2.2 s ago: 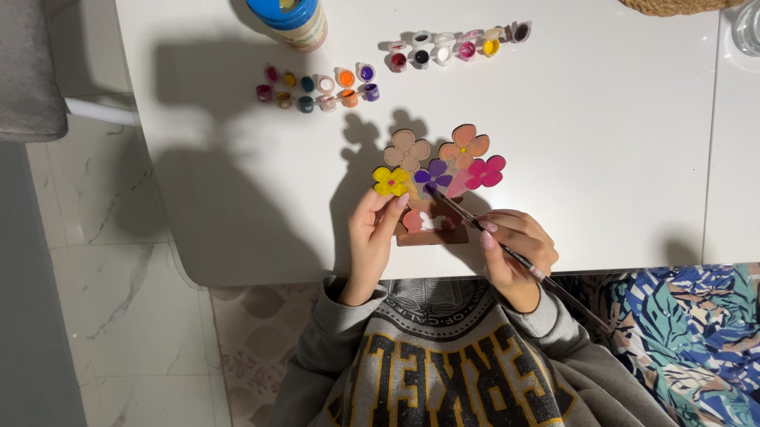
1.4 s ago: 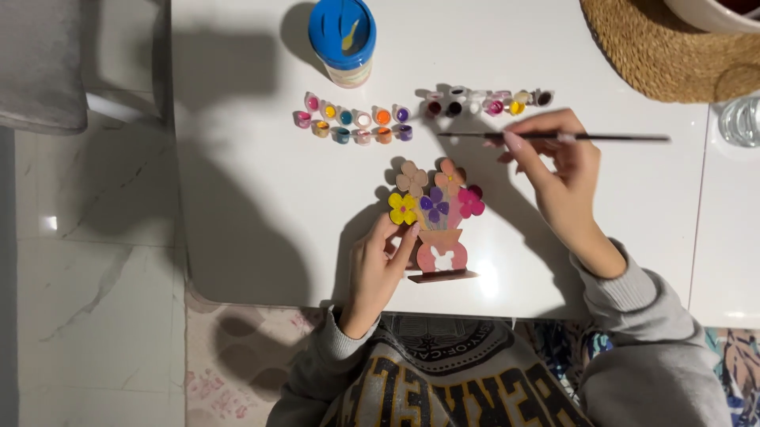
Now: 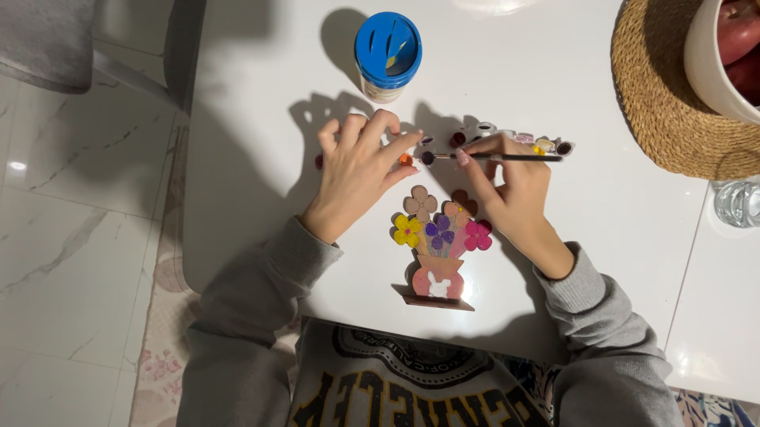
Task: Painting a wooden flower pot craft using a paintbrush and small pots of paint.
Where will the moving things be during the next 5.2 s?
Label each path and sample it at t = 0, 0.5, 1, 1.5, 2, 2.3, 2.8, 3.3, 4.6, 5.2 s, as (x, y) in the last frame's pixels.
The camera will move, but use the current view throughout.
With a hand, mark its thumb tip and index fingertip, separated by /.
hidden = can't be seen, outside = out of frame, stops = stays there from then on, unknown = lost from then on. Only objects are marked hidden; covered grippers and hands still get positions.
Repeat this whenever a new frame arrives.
paintbrush: (499, 157) (476, 149) (476, 150) (475, 151) (474, 149) (534, 127) (542, 235) (529, 252) (530, 325) (529, 325)
wooden flower pot craft: (439, 247) (439, 247) (439, 247) (439, 247) (439, 247) (439, 247) (439, 247) (463, 238) (465, 263) (464, 262)
paint pot strip with orange, teal and purple: (378, 155) (380, 155) (379, 155) (380, 155) (377, 154) (380, 146) (379, 140) stops
left hand: (416, 165)/(414, 137) (414, 165)/(413, 137) (414, 165)/(412, 138) (413, 165)/(413, 139) (412, 164)/(411, 140) (426, 172)/(421, 131) (411, 267)/(411, 254) (435, 260)/(427, 229) (431, 268)/(440, 267) (429, 268)/(438, 264)
right hand: (457, 152)/(465, 152) (440, 150)/(449, 150) (442, 150)/(449, 146) (443, 153)/(451, 151) (443, 149)/(449, 146) (504, 128)/(505, 132) (543, 229)/(532, 233) (538, 252)/(527, 250) (506, 298)/(517, 305) (506, 300)/(518, 309)

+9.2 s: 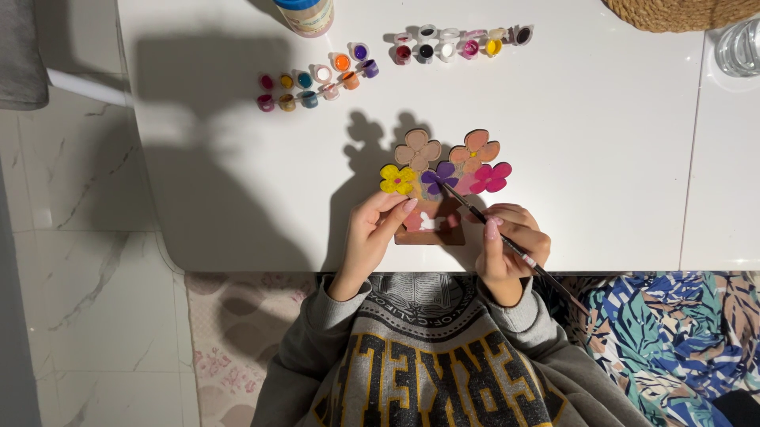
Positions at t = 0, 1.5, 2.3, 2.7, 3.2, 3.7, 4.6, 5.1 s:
paintbrush: (513, 246) (511, 253) (571, 250) (502, 253) (504, 259) (507, 259) (512, 250) (513, 251)
right hand: (487, 220)/(501, 231) (495, 228)/(503, 237) (554, 228)/(578, 237) (485, 227)/(483, 227) (484, 231)/(483, 231) (479, 222)/(478, 226) (491, 219)/(497, 226) (494, 223)/(498, 230)

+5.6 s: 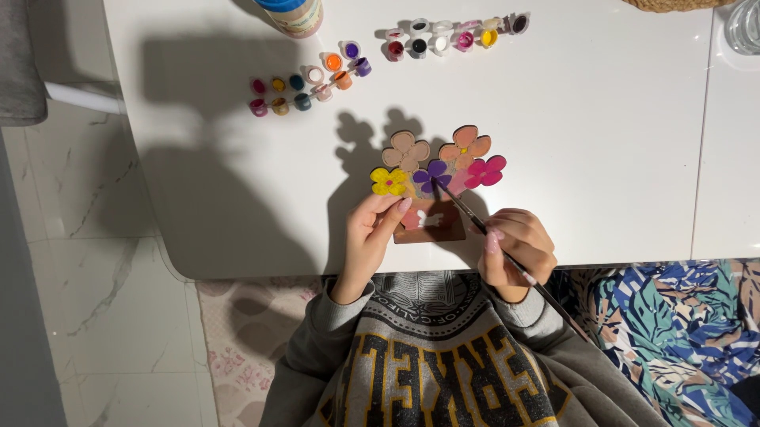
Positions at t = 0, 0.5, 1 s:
paintbrush: (512, 261) (555, 234) (508, 255)
right hand: (490, 227)/(488, 238) (549, 222)/(553, 221) (488, 229)/(505, 241)

